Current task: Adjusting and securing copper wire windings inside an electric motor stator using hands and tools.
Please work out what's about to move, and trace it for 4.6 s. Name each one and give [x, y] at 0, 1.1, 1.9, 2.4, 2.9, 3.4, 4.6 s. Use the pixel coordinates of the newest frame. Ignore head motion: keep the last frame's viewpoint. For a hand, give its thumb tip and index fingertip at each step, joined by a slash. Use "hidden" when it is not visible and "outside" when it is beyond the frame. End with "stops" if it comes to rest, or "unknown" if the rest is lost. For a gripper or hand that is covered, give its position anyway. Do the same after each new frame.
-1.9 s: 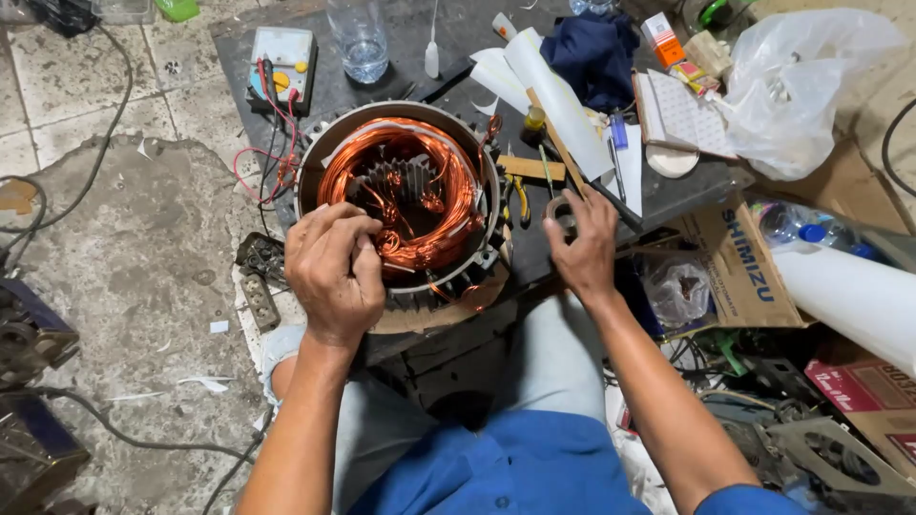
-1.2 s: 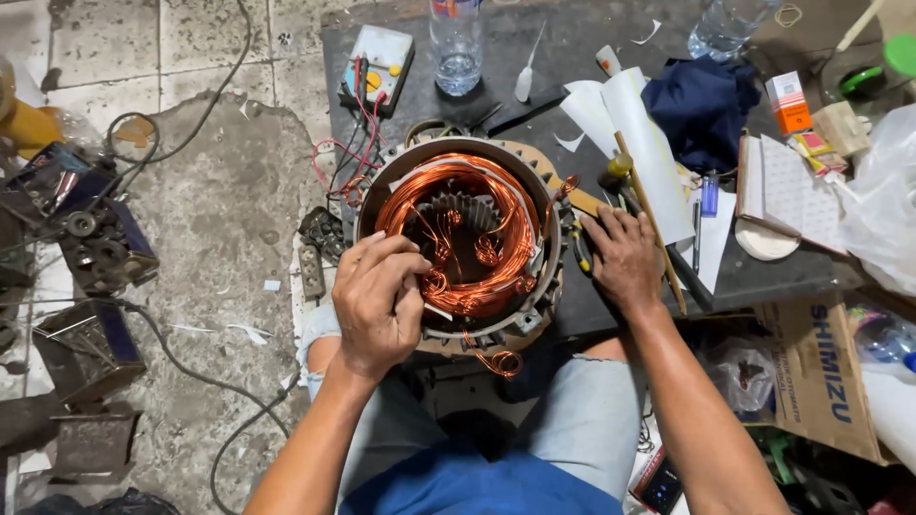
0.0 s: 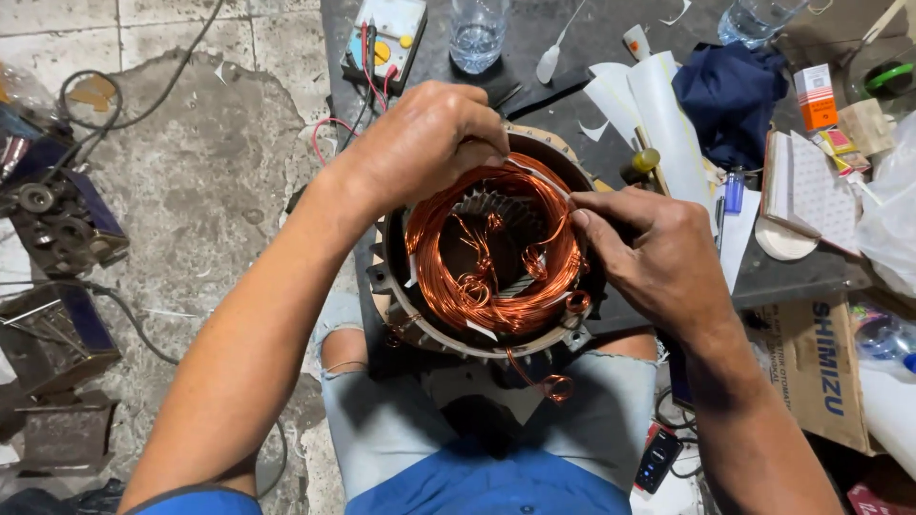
motor stator with copper windings: [490, 243] [508, 245] [511, 241] [506, 239] [498, 245] [494, 246] [555, 239]
left hand: [499, 157]/[501, 159] [541, 162]/[542, 158] [544, 165]/[545, 165] [543, 166]/[528, 166] [529, 163]/[512, 161] [539, 165]/[525, 161] [605, 251]/[595, 221]
right hand: [575, 219]/[568, 196] [628, 250]/[622, 231] [604, 267]/[601, 242] [585, 223]/[589, 209] [571, 209]/[571, 196] [576, 210]/[566, 207] [696, 276]/[699, 256]

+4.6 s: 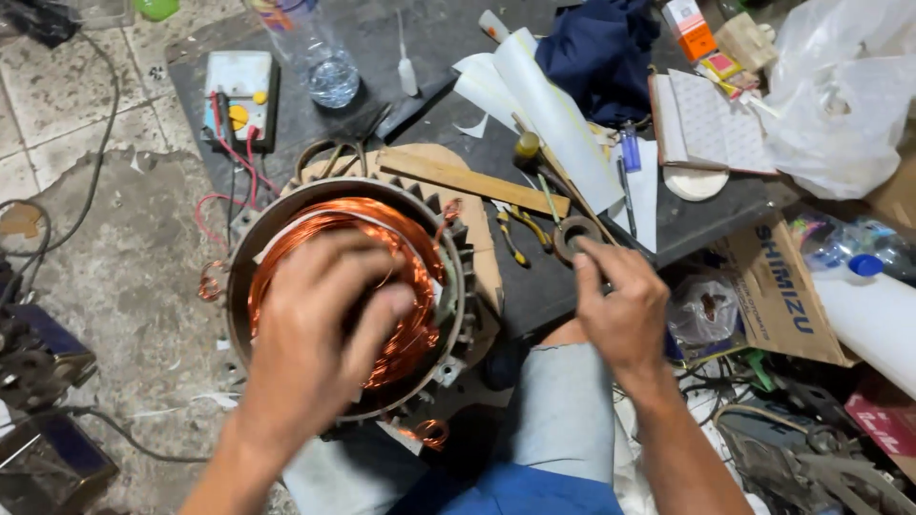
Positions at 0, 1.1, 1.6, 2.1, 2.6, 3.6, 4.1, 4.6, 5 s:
motor stator with copper windings: [351, 298] [378, 281] [369, 281] [350, 291] [311, 309] [347, 299] [346, 303] [348, 303] [354, 301]
left hand: [408, 294]/[398, 263] [450, 327]/[439, 280] [444, 328]/[433, 292] [448, 331]/[424, 290] [226, 320]/[217, 308] [224, 287]/[221, 257] [248, 361]/[205, 326] [227, 369]/[216, 331] [237, 307]/[215, 278]
right hand: [580, 260]/[579, 238] [617, 254]/[621, 242] [619, 254]/[619, 242] [616, 254]/[618, 241] [414, 219]/[397, 202] [471, 224]/[445, 202] [472, 184]/[387, 181] [456, 192]/[382, 182] [513, 249]/[436, 210]

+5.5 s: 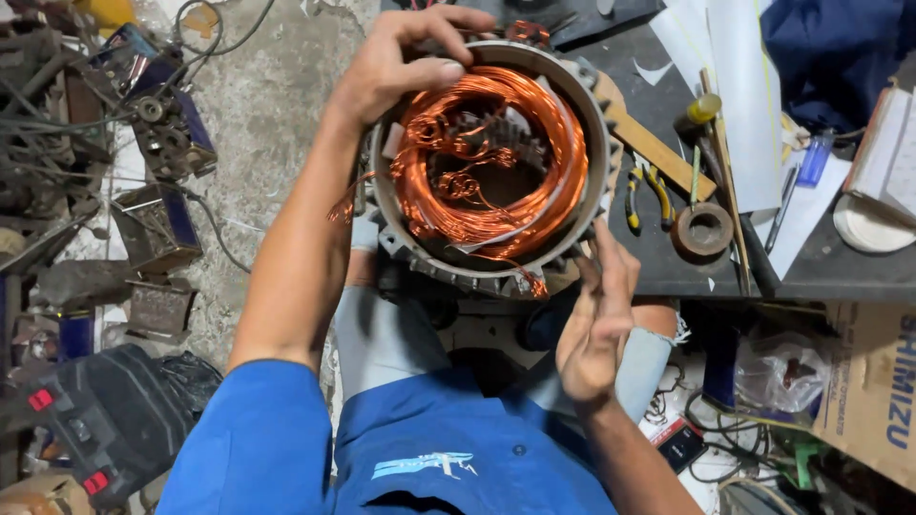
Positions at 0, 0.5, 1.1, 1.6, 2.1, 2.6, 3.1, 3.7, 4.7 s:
motor stator with copper windings: [490, 160] [468, 169] [468, 169] [473, 158] [480, 151] [477, 151] [476, 151] [467, 162] [465, 162]
wide flat wooden stick: [651, 147] [651, 147] [651, 147] [651, 147] [626, 129] [616, 81] [685, 89] [505, 236] [502, 313]
left hand: [457, 78]/[467, 67] [322, 89]/[335, 100] [464, 303]/[464, 262] [500, 276]/[496, 234] [513, 303]/[503, 223] [508, 297]/[505, 231] [508, 299]/[504, 230] [501, 302]/[507, 229] [509, 312]/[506, 231]
right hand: [616, 322]/[602, 229] [513, 303]/[551, 263] [456, 349]/[476, 313] [649, 165]/[658, 145] [645, 161]/[662, 142] [664, 140]/[676, 134] [744, 130]/[806, 96] [661, 299]/[621, 244] [564, 326]/[588, 328]

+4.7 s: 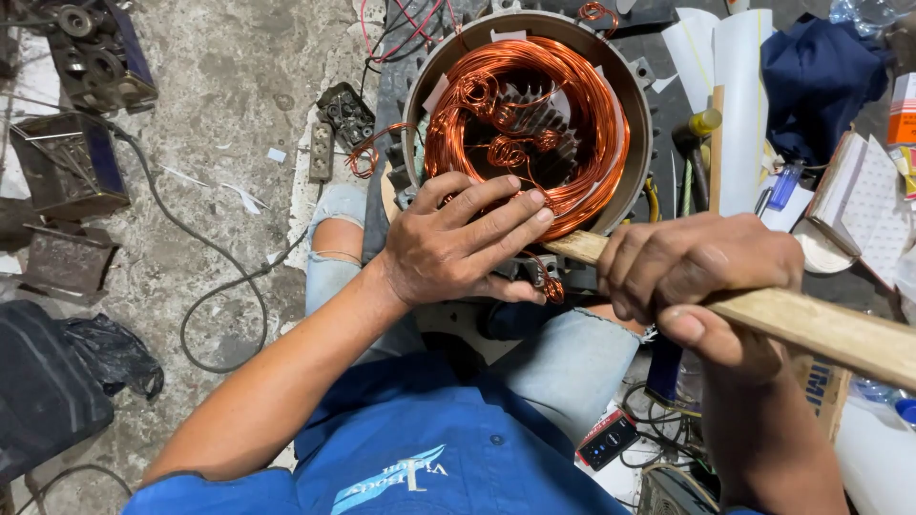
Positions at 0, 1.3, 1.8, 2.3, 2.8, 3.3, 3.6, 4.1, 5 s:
motor stator with copper windings: [525, 136] [536, 133] [533, 132] [527, 133] [533, 134] [546, 132] [543, 137] [531, 144] [530, 143]
wide flat wooden stick: [744, 305] [751, 350] [751, 344] [758, 252] [763, 287] [799, 259] [802, 266] [811, 253] [836, 315]
left hand: [544, 301]/[551, 216] [544, 292]/[549, 214] [543, 291]/[548, 212] [540, 290]/[550, 214] [541, 290]/[550, 215] [542, 291]/[548, 213] [542, 293]/[549, 214] [542, 293]/[548, 216] [491, 232]/[545, 186]
right hand: [669, 321]/[667, 324] [710, 392]/[703, 387] [711, 394]/[706, 388] [717, 292]/[704, 319] [720, 328]/[705, 341] [743, 323]/[721, 325] [737, 328]/[716, 329] [770, 284]/[749, 314] [767, 356]/[735, 357]

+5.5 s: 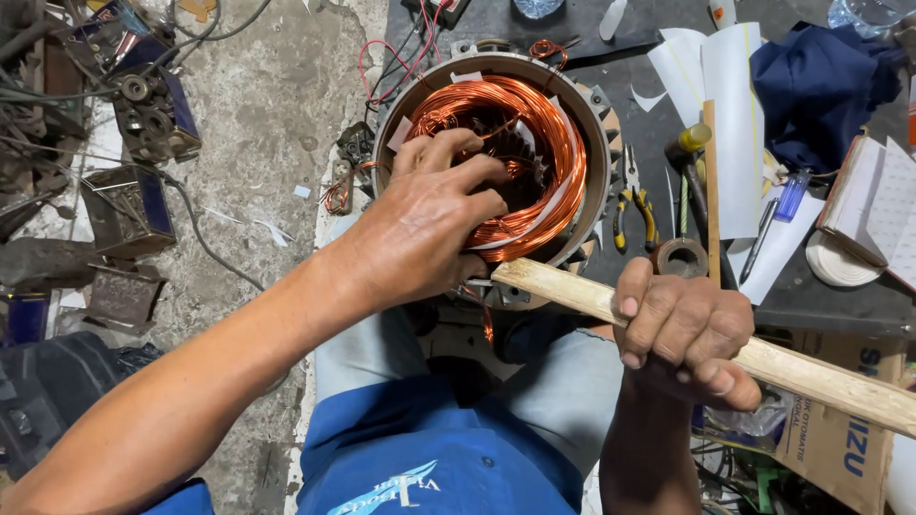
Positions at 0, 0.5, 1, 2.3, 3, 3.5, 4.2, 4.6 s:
wide flat wooden stick: [716, 342] [727, 345] [750, 337] [746, 324] [759, 319] [779, 270] [770, 293] [774, 298]
left hand: [469, 255]/[489, 217] [481, 266]/[494, 217] [490, 263]/[501, 217] [505, 276]/[498, 217] [510, 263]/[501, 222] [508, 262]/[500, 221] [512, 263]/[503, 223] [500, 263]/[504, 220]
right hand: [708, 376]/[688, 376] [702, 379]/[682, 381] [715, 358]/[692, 370] [725, 356]/[714, 361] [730, 348]/[715, 352] [696, 302]/[714, 316] [737, 315]/[722, 326] [733, 324]/[721, 330]

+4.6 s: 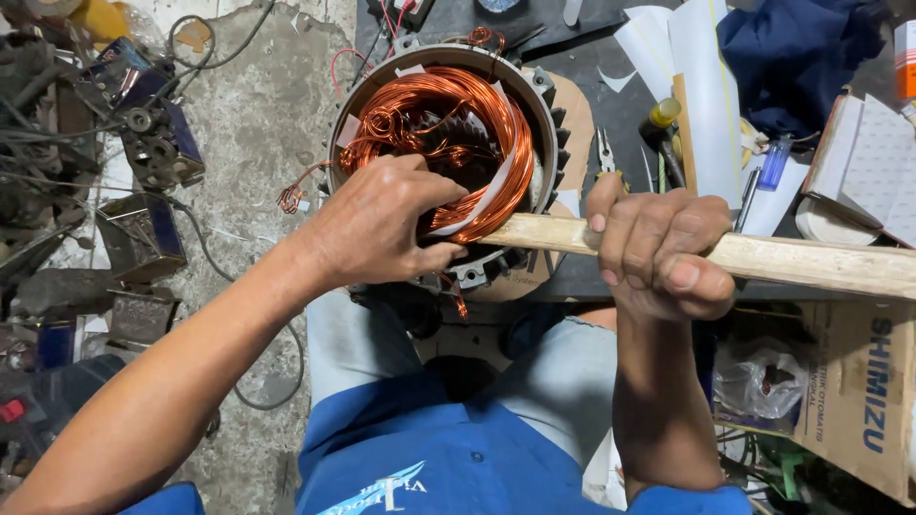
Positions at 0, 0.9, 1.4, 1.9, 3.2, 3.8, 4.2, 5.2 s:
wide flat wooden stick: [708, 253] [689, 229] [696, 224] [680, 223] [627, 247] [639, 262] [764, 191] [760, 153]
left hand: [458, 247]/[460, 204] [456, 243]/[460, 209] [461, 243]/[461, 214] [462, 243]/[463, 211] [406, 240]/[462, 209] [403, 234]/[461, 205] [474, 256]/[468, 197] [504, 222]/[462, 220]
right hand: [668, 282]/[665, 292] [633, 264]/[646, 284] [623, 257]/[630, 275] [639, 260]/[643, 273] [596, 256]/[603, 291] [604, 269]/[598, 296] outside/[883, 165] [651, 117]/[631, 148]

